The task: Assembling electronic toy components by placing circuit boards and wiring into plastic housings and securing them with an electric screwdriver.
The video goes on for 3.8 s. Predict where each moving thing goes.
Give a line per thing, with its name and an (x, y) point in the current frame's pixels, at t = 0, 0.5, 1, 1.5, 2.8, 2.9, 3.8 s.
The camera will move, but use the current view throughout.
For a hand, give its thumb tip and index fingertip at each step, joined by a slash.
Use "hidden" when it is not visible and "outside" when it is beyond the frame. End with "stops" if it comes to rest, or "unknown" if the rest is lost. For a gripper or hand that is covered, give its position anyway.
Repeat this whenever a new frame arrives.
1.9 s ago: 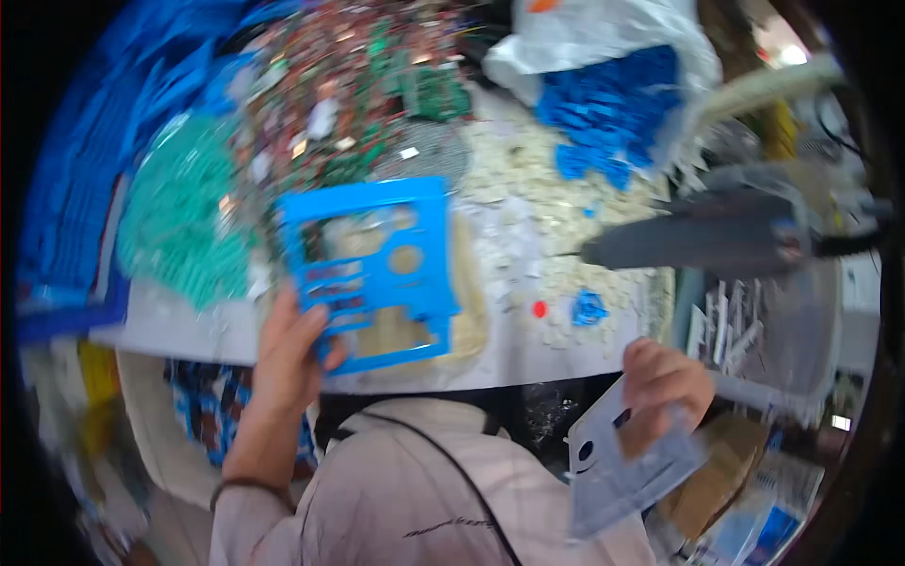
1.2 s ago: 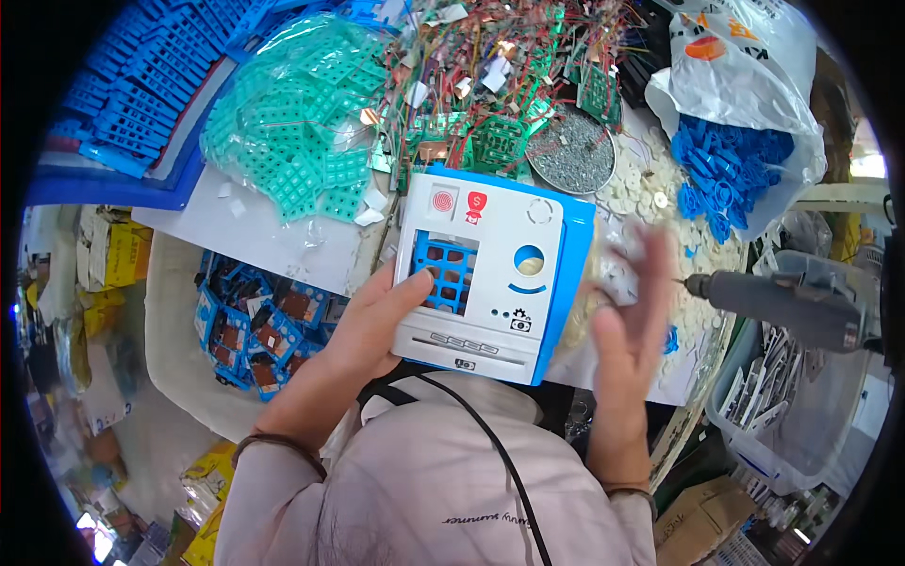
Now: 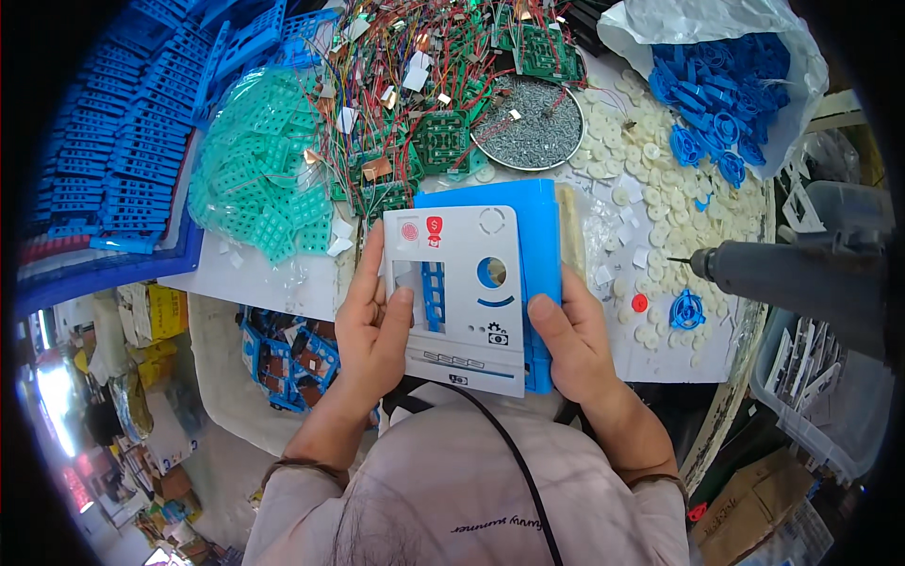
blue plastic toy housing: (489, 286) (480, 281) (457, 241) (478, 254) (506, 236) (511, 230) (510, 288)
white printed faceplate: (455, 299) (457, 296) (439, 264) (463, 282) (491, 260) (494, 251) (512, 277)
left hand: (402, 292)/(375, 227) (400, 290)/(373, 227) (376, 270)/(365, 220) (402, 306)/(398, 250) (395, 210)/(446, 230) (389, 224)/(444, 239) (434, 288)/(453, 241)
right hand: (536, 300)/(511, 259) (524, 310)/(502, 261) (503, 329)/(496, 263) (539, 328)/(525, 289) (541, 317)/(535, 283) (552, 302)/(539, 268) (592, 322)/(599, 242)

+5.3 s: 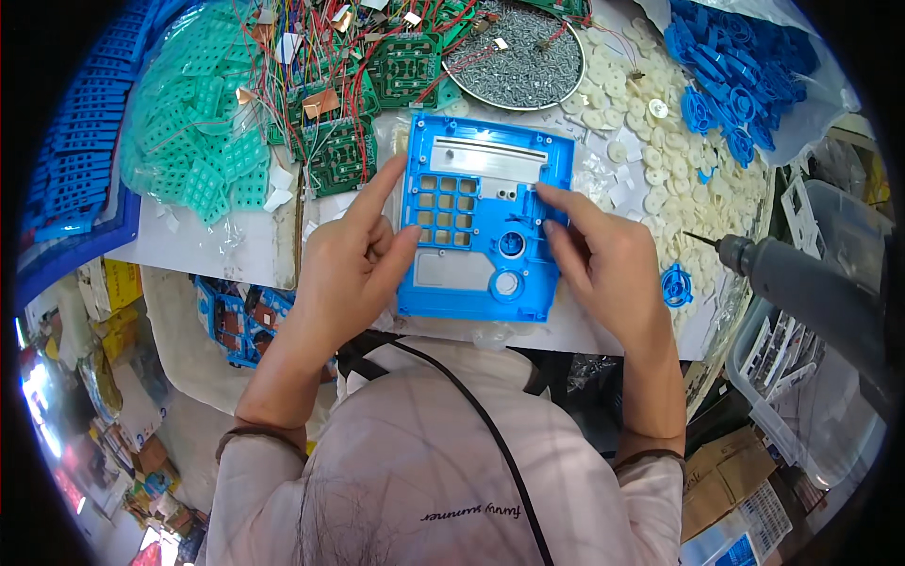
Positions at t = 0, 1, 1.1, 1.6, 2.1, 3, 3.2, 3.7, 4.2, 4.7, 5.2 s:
small white plastic disc: hidden hidden hidden (508, 295) (510, 238) (512, 240) (512, 240) (512, 240) (512, 240) (512, 240) hidden
grey electric screwdriver: (812, 296) (812, 296) (812, 296) (812, 296) (812, 296) (806, 214) (793, 212) (724, 391) (703, 396) (685, 328) (676, 319)
left hand: (402, 233)/(397, 158) (446, 288)/(476, 253) (449, 304)/(469, 274) (496, 317)/(492, 308) (476, 274)/(507, 246) (527, 69)/(510, 69) (532, 62)/(508, 61) (508, 310)/(510, 304) (498, 315)/(515, 296) (492, 298)/(500, 264) (491, 287)/(499, 270)
right hand: (552, 227)/(542, 192) (636, 164)/(641, 156) (646, 198)/(645, 185) (525, 298)/(530, 290) (522, 242)/(539, 251) (879, 273)/(846, 127) (761, 218)/(765, 121) (670, 495)/(737, 413) (617, 503)/(692, 431) (585, 324)/(642, 273) (569, 327)/(601, 247)

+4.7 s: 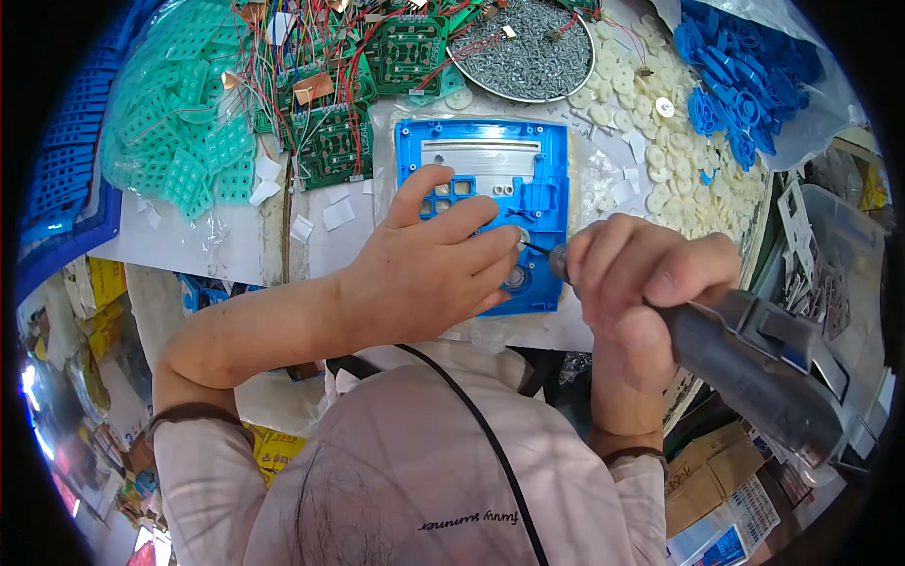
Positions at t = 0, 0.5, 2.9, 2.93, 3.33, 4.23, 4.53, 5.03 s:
grey electric screwdriver: (707, 344) (707, 324) (835, 308) stops
brown and green circuit board with wires: (335, 147) (335, 147) (335, 147) (335, 147) (335, 147) (355, 233) (444, 89) (311, 194)
left hand: (491, 297)/(500, 261) (489, 284)/(498, 267) (354, 230)/(361, 201) (339, 213)/(341, 187) (315, 169)/(292, 164) (328, 237)/(326, 218) (288, 226)/(288, 194) (283, 220)/(295, 164)
right hand: (604, 336)/(664, 284) (588, 339)/(621, 255) (448, 334)/(437, 224) (445, 335)/(438, 222) (437, 329)/(439, 217) (368, 213)/(370, 163) (463, 66)/(481, 10) (449, 157)/(448, 138)

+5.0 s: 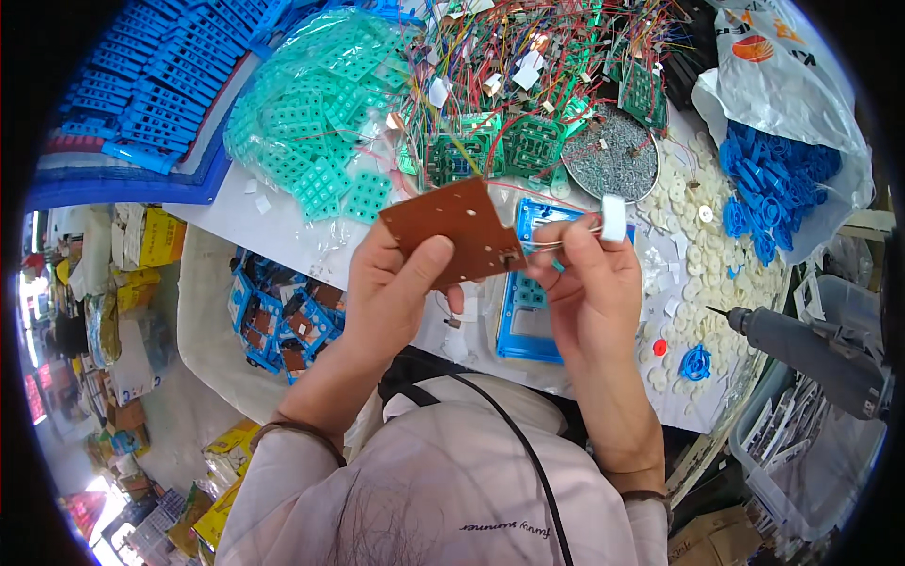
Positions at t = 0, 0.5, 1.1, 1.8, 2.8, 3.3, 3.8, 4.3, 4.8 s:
brown and green circuit board with wires: (452, 233) (455, 246) (495, 293) (547, 376) (530, 330) (526, 317) (532, 323) (587, 311) (551, 281)
left hand: (437, 245)/(451, 207) (432, 252)/(449, 210) (482, 301)/(502, 278) (525, 374)/(527, 367) (521, 332)/(532, 312) (521, 324)/(528, 306) (524, 332)/(537, 310) (496, 393)/(521, 323) (473, 373)/(496, 328)
right hand: (569, 234)/(567, 221) (548, 263)/(543, 235) (565, 314)/(564, 309) (574, 416)/(585, 381) (575, 379)/(581, 368) (576, 399)/(578, 391) (618, 406)/(651, 348) (590, 308)/(588, 272) (556, 272)/(569, 246)

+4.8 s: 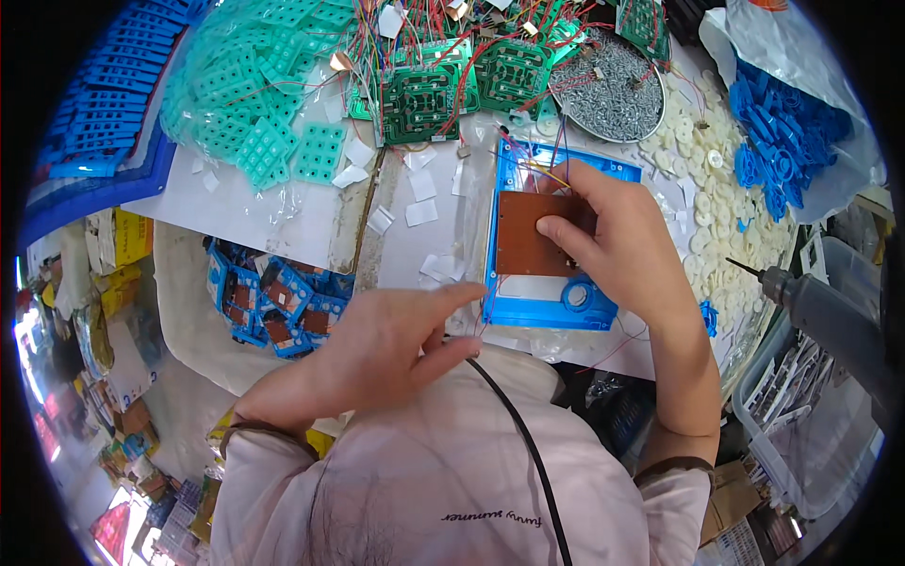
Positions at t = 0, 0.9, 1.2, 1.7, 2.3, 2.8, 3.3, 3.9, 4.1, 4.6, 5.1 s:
blue plastic toy housing: (560, 238) (560, 238) (564, 230) (560, 235) (584, 248) stops
white printed faceplate: (533, 287) (533, 287) (582, 187) (577, 188) (608, 206) stops
grey electric screwdriver: (834, 325) (834, 325) (834, 325) (834, 325) (834, 325) (834, 325) (834, 325) (782, 410) (770, 403) (755, 401) (751, 401)
left hand: (457, 345)/(480, 291) (498, 327)/(518, 259) (488, 319)/(517, 251) (473, 322)/(511, 262) (546, 240)/(570, 213) (611, 93)/(601, 89) (629, 137)/(628, 129) (561, 286)/(573, 281) (561, 294)/(559, 290) (548, 300)/(545, 289) (546, 302)/(541, 291)
right hand: (547, 223)/(562, 191) (525, 316)/(544, 246) (526, 308)/(543, 234) (538, 301)/(533, 237) (551, 317)/(563, 242) (547, 314)/(557, 243) (853, 426)/(880, 370) (761, 493)/(800, 412) (743, 489)/(780, 409) (712, 490)/(752, 412) (701, 473)/(734, 383)

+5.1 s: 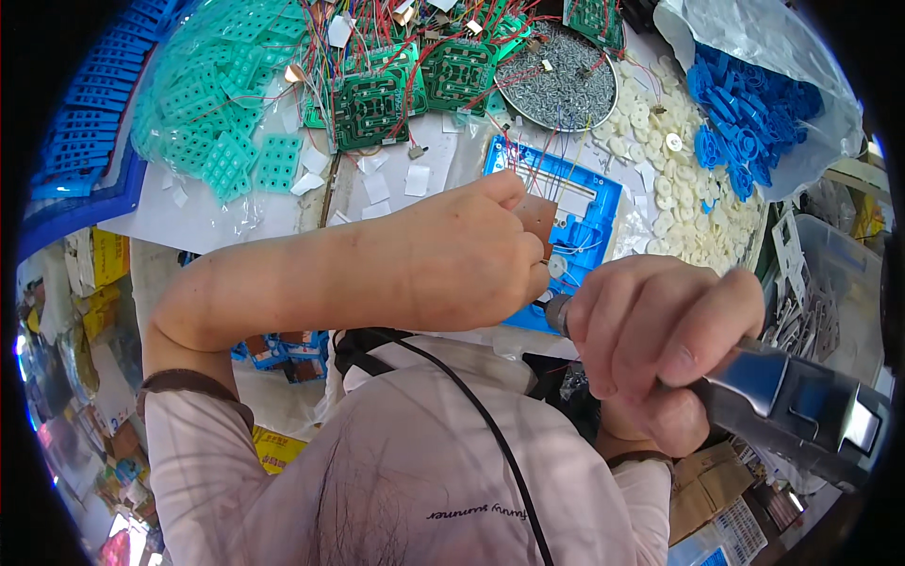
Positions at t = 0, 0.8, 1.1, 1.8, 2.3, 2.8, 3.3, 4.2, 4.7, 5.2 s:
grey electric screwdriver: (714, 378) (717, 286) (716, 288) (740, 347) (707, 302) (691, 260) (731, 348) (658, 387) (810, 277) (827, 262)
left hand: (502, 294)/(496, 284) (487, 290)/(477, 283) (487, 295)/(477, 287) (542, 248)/(547, 233) (574, 78)/(561, 82) (562, 64)/(554, 63) (494, 264)/(505, 252) (475, 282)/(494, 257) (518, 279)/(532, 265) (548, 272)/(553, 271)
right hand: (655, 456)/(688, 359) (598, 243)/(638, 216) (570, 248)/(617, 219) (723, 403)/(724, 320) (608, 308)/(641, 233) (491, 218)/(542, 189) (695, 414)/(696, 317) (500, 360)/(547, 322) (778, 293)/(821, 196) (582, 329)/(615, 294)

